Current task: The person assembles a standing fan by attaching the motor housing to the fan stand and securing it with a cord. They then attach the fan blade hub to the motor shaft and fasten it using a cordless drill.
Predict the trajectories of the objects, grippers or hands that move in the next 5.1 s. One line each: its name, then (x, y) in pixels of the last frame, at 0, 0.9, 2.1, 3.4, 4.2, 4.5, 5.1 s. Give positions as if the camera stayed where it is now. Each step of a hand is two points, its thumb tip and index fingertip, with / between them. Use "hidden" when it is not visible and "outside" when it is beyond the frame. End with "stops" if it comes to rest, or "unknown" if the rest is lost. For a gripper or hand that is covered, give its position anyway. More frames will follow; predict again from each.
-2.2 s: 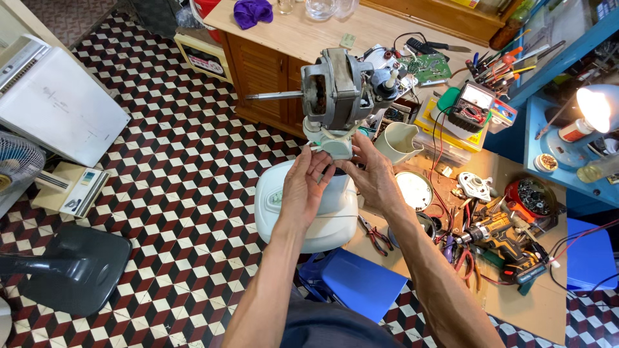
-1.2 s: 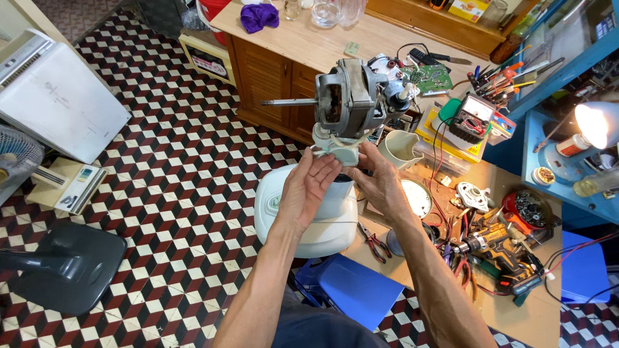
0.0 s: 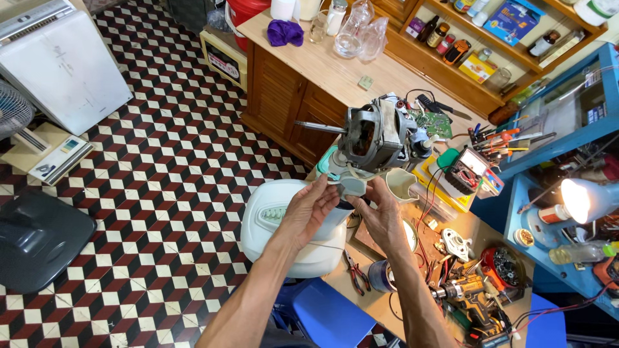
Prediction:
white standing fan with exposed motor: (353, 184) (348, 185) (362, 171) (385, 158) (380, 160) (382, 164) (377, 162)
left hand: (322, 178)/(329, 182) (353, 217)/(346, 186) (333, 171)/(344, 167) (357, 162)/(358, 154) (358, 162)/(365, 161) (356, 166)/(365, 163) (360, 160)/(365, 163)
right hand: (349, 199)/(355, 180) (334, 187)/(352, 175) (348, 172)/(349, 167) (366, 167)/(367, 161) (358, 172)/(376, 150) (363, 175)/(377, 152) (361, 172)/(373, 160)

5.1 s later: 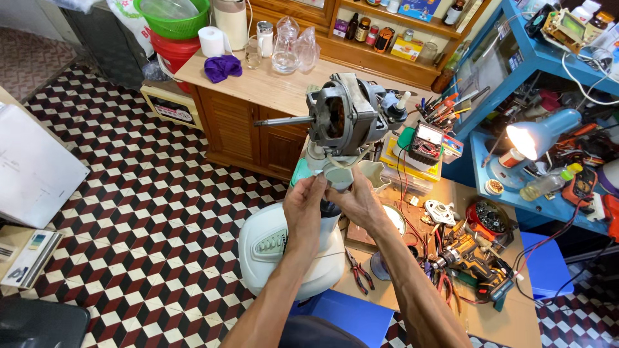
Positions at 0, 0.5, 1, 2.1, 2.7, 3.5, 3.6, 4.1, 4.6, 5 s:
white standing fan with exposed motor: (338, 176) (342, 179) (342, 178) (334, 177) (326, 176) (321, 176) (320, 176) (330, 183) (324, 188) (319, 189)
left hand: (321, 179)/(326, 180) (322, 183)/(324, 177) (322, 183)/(325, 178) (332, 187)/(316, 173) (328, 189)/(316, 174) (328, 186)/(316, 182) (328, 186)/(318, 182) (320, 188)/(314, 189) (307, 191)/(311, 182) (303, 196)/(304, 188)
right hand: (326, 190)/(334, 174) (328, 193)/(329, 183) (329, 194)/(331, 181) (322, 192)/(326, 174) (334, 187)/(336, 169) (331, 180)/(330, 168) (332, 183)/(331, 171) (328, 200)/(331, 173) (327, 204)/(331, 167) (326, 205)/(332, 168)

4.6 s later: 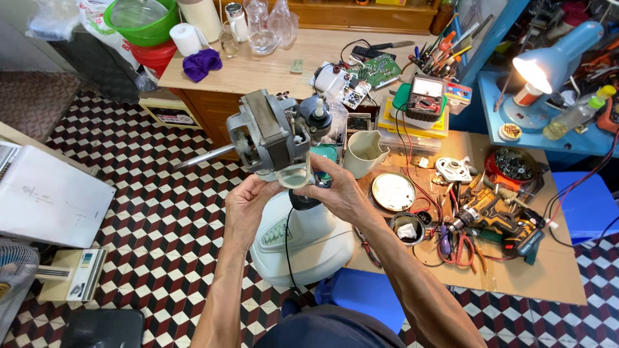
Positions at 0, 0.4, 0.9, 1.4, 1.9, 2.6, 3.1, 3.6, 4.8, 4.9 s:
white standing fan with exposed motor: (294, 178) (290, 179) (295, 178) (298, 177) (300, 180) (296, 183) (302, 176) (285, 146) (295, 124) (299, 124)
left hand: (276, 184)/(280, 174) (275, 188)/(277, 180) (290, 209)/(255, 179) (301, 173)/(275, 149) (300, 178)/(275, 149) (288, 171)/(267, 141) (326, 188)/(320, 177) (313, 158)/(303, 152) (325, 136)/(317, 132) (326, 135)/(313, 117)
right hand: (298, 195)/(299, 155) (297, 196)/(300, 156) (298, 192)/(301, 155) (300, 193)/(305, 155) (299, 195)/(305, 156) (303, 195)/(301, 168) (298, 206)/(330, 169) (289, 202)/(334, 171) (314, 152)/(329, 128) (299, 126)/(308, 102)

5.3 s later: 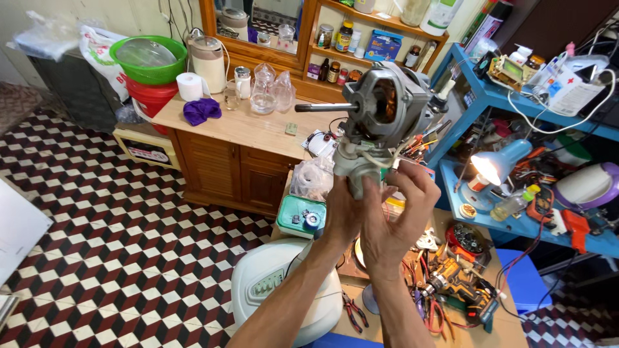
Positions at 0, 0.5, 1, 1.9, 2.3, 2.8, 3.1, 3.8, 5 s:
white standing fan with exposed motor: (363, 179) (357, 178) (357, 173) (358, 172) (353, 178) (337, 201) (343, 228) (339, 232) (333, 229)
left hand: (387, 193)/(354, 161) (382, 188)/(341, 165) (377, 187)/(342, 169) (375, 190)/(348, 178) (369, 189)/(335, 175) (360, 211)/(355, 210) (362, 238)/(361, 224) (357, 238)/(352, 229) (355, 236)/(352, 233)
right hand: (367, 182)/(386, 177) (371, 162)/(363, 147) (367, 159)/(360, 144) (370, 157)/(369, 146) (379, 195)/(380, 179) (325, 251)/(337, 223) (338, 254)/(349, 224) (365, 237)/(358, 229) (356, 221)/(354, 235)

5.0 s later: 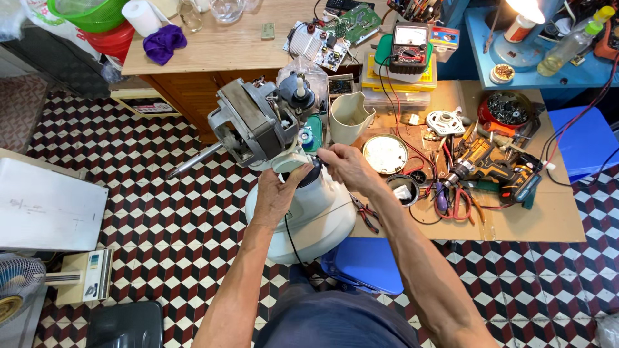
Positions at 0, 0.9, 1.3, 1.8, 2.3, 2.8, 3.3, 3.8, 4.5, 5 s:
white standing fan with exposed motor: (290, 162) (295, 167) (288, 163) (290, 160) (296, 163) (291, 163) (266, 181) (224, 182) (269, 152) (272, 287)
left hand: (310, 169)/(310, 164) (315, 175)/(315, 171) (310, 170)/(308, 165) (311, 167)/(308, 161) (316, 169)/(306, 156) (305, 172)/(303, 162) (297, 178)/(289, 165) (244, 166)/(217, 161) (290, 159)/(280, 144) (279, 263)/(258, 258)
right hand: (318, 149)/(322, 164) (328, 183)/(322, 169) (321, 153)/(338, 173) (316, 152)/(326, 173) (321, 156)/(329, 174) (320, 156)/(332, 181) (386, 289)/(379, 304) (335, 336)/(336, 342) (369, 344)/(365, 346) (382, 329)/(378, 325)

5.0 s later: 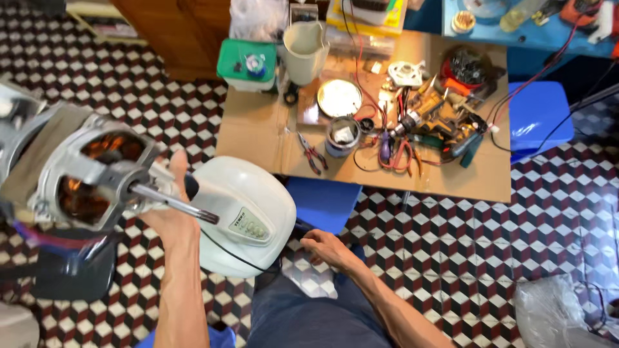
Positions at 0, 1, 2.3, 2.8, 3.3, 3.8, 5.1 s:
white standing fan with exposed motor: (166, 186) (234, 212) (232, 189) (244, 184) stops
round white slotted plastic cover: (406, 73) (406, 73) (406, 73) (406, 73) (385, 47) (381, 42) (362, 146)
yellow and black cordless drill: (435, 118) (435, 118) (435, 118) (435, 118) (435, 118) (435, 118) (462, 97)
left hand: (170, 162)/(151, 158) (233, 209)/(223, 206) (252, 156)/(227, 166) (332, 174)/(328, 176) (339, 179)/(338, 185) (363, 117)/(357, 122) (355, 173)/(350, 169)
right hand: (303, 239)/(304, 238) (335, 232)/(335, 235) (327, 104)/(323, 109) (369, 135)/(364, 134) (383, 62)/(379, 71) (381, 68)/(382, 72) (455, 129)/(456, 113)

